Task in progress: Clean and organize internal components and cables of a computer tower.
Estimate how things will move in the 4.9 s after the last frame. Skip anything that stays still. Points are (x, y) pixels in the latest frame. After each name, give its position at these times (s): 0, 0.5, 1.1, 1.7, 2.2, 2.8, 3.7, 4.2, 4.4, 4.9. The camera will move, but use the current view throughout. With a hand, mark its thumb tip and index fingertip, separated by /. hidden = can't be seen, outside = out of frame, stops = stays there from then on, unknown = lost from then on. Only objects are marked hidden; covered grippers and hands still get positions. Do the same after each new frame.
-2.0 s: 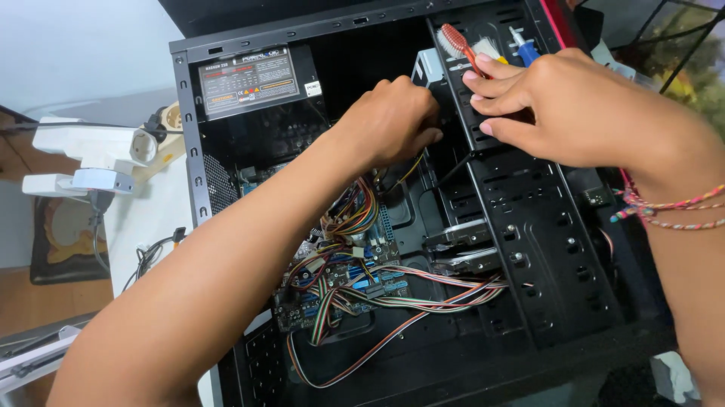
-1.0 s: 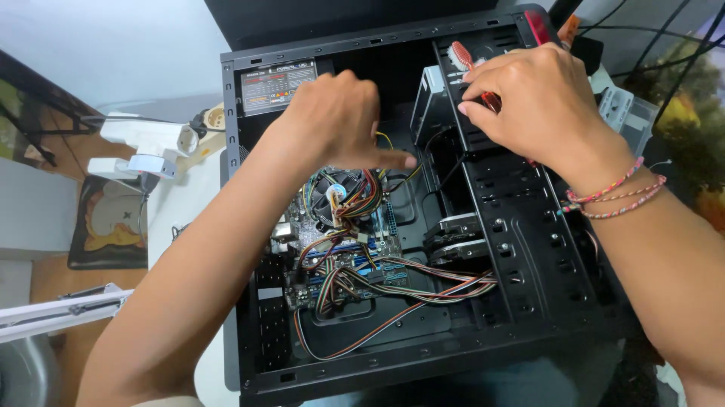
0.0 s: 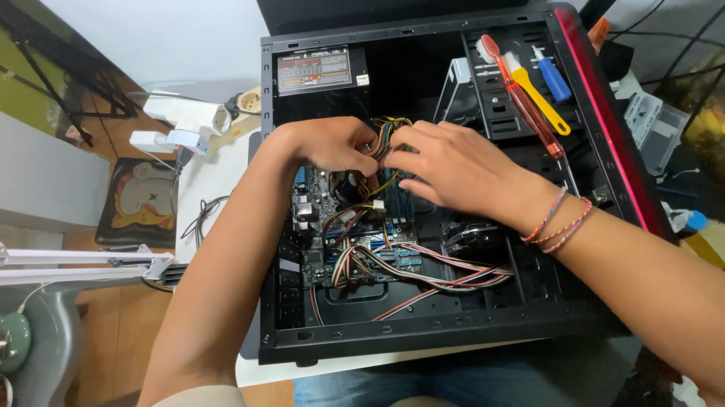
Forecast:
red toothbrush: (519, 96) (519, 96) (519, 96) (519, 96) (519, 96) (519, 96) (539, 38) outside (552, 14) (525, 50)
yellow and black power cable with white connector: (389, 179) (375, 182) (429, 158) (458, 146) (460, 150) (480, 168) (494, 69) (463, 50) (461, 51) (449, 70)
left hand: (370, 172)/(369, 169) (369, 164)/(357, 168) (376, 163)/(354, 135) (398, 176)/(388, 144) (432, 135)/(434, 102) (455, 196)/(444, 171) (464, 100)/(477, 103) (454, 73)/(447, 62) (447, 71)/(454, 58) (450, 83)/(442, 89)
right hand: (403, 189)/(391, 165) (398, 179)/(414, 168) (422, 139)/(435, 126) (427, 114)/(432, 100) (437, 125)/(442, 109) (515, 55)/(527, 45) (516, 28)/(531, 20) (515, 5)/outside (497, 24)/(498, 38) (468, 69)/(479, 66)

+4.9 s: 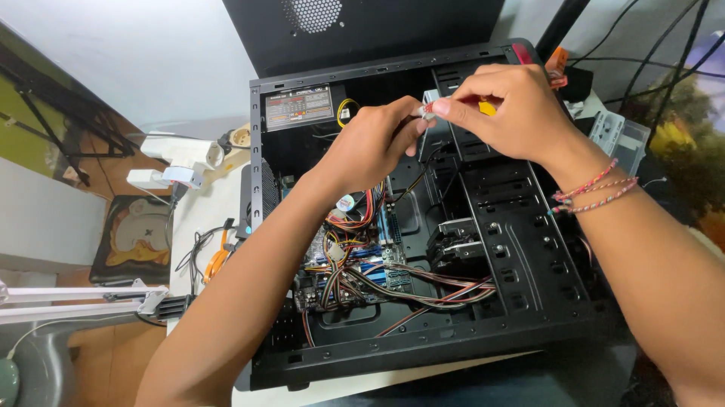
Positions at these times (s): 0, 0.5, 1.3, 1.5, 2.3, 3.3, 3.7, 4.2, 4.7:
red toothbrush: (481, 99) (486, 100) (487, 103) (479, 113) (483, 111) (476, 104) (487, 100) (485, 105) (471, 111)
yellow and black power cable with white connector: (418, 118) (423, 122) (423, 120) (424, 126) stops
left hand: (425, 123)/(419, 128) (423, 131)/(420, 129) (421, 126)/(424, 128) (426, 130)/(433, 126) (426, 129)/(430, 131) (421, 128)/(439, 122) (422, 131)/(439, 114) stops
right hand: (441, 110)/(451, 107) (446, 109)/(460, 108) (451, 125)/(463, 110) (445, 135)/(457, 122) (445, 135)/(457, 120) (447, 140)/(463, 118) (447, 143)/(464, 121) (446, 143)/(463, 120) (442, 151)/(453, 129)

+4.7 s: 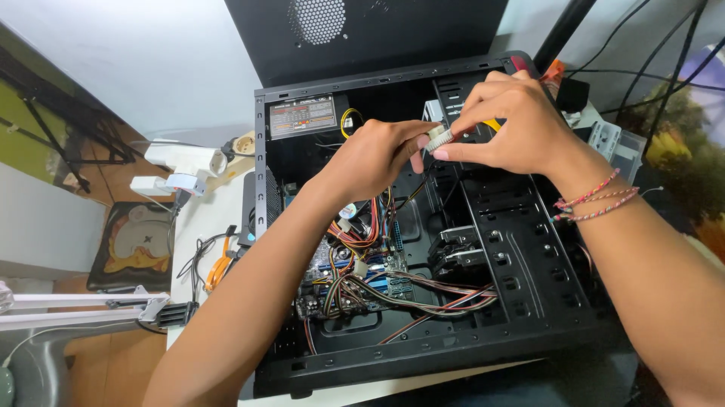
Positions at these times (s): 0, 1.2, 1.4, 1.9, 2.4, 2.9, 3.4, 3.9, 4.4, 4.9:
left hand: (419, 140)/(441, 124) (424, 144)/(427, 136) (427, 147)/(428, 140) (424, 146)/(426, 142) (420, 137)/(428, 130) (414, 140)/(429, 134) (421, 136)/(427, 140) (418, 137)/(433, 130) (422, 138)/(439, 119) (420, 139)/(438, 124)
right hand: (443, 159)/(454, 137) (443, 131)/(455, 124) (442, 137)/(455, 128) (446, 134)/(460, 126) (449, 146)/(467, 129) (449, 139)/(462, 127) (446, 156)/(457, 135) (447, 152)/(462, 130) (448, 149)/(458, 129) (446, 149)/(457, 134)

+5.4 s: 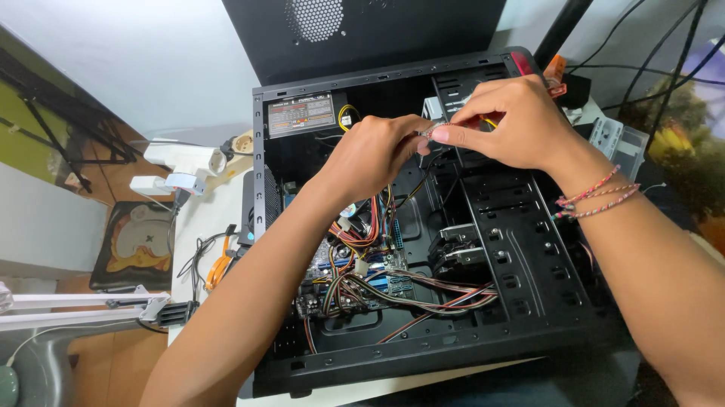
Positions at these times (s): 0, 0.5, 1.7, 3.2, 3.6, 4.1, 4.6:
red toothbrush: (481, 118) (500, 101) (482, 109) (485, 115) (483, 114) (480, 119) (495, 111)
left hand: (420, 142)/(433, 130) (432, 147)/(423, 122) (425, 139)/(407, 109) (430, 151)/(416, 143) stops
right hand: (440, 139)/(452, 129) (466, 95)/(466, 88) (445, 115)/(460, 120) (442, 133)/(453, 122) (438, 126)/(447, 116) (437, 139)/(455, 127) (446, 123)/(466, 116)

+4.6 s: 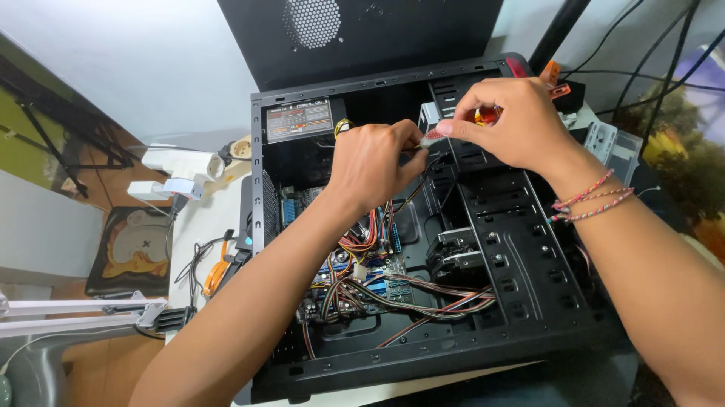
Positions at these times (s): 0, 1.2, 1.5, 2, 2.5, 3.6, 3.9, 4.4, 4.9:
red toothbrush: (489, 116) (485, 116) (481, 120) (480, 121) (491, 112) (489, 109) (490, 107) (491, 85) (479, 103)
yellow and black power cable with white connector: (417, 146) (414, 145) (412, 148) (414, 148) (419, 136) (416, 130) (416, 127) (416, 121) (409, 116)
left hand: (425, 154)/(413, 144) (423, 153)/(412, 141) (420, 153)/(413, 141) (421, 154)/(414, 141) (429, 146)/(420, 135) (420, 131)/(421, 131) (418, 131)/(419, 132) (404, 136)/(421, 83) (401, 136)/(426, 85)
right hand: (442, 129)/(462, 122) (438, 131)/(458, 122) (433, 138)/(454, 126) (433, 142)/(454, 129) (447, 129)/(464, 122) (449, 122)/(465, 117) (448, 120)/(464, 112) (468, 82)/(470, 66) (458, 113)/(448, 100)

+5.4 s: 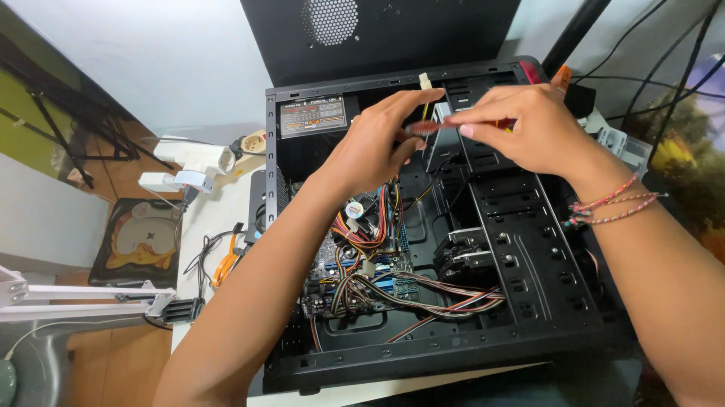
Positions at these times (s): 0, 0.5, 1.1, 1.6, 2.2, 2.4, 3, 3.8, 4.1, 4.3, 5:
red toothbrush: (476, 121) (488, 108) (480, 121) (495, 110) (488, 117) (491, 112) (486, 117) (493, 109) (480, 121) (493, 107) (498, 112)
yellow and black power cable with white connector: (424, 114) (420, 122) (422, 118) (420, 125) (417, 130) (418, 129) (419, 129) (420, 125) stops
right hand: (467, 132)/(454, 121) (469, 115)/(467, 102) (466, 132)/(464, 119) (472, 118)/(472, 104) (465, 131)/(466, 118) (469, 121)/(474, 106) (469, 126)/(473, 114) (473, 117)/(475, 103) (469, 127)/(471, 116) (472, 116)/(477, 103) (479, 108)/(482, 118)

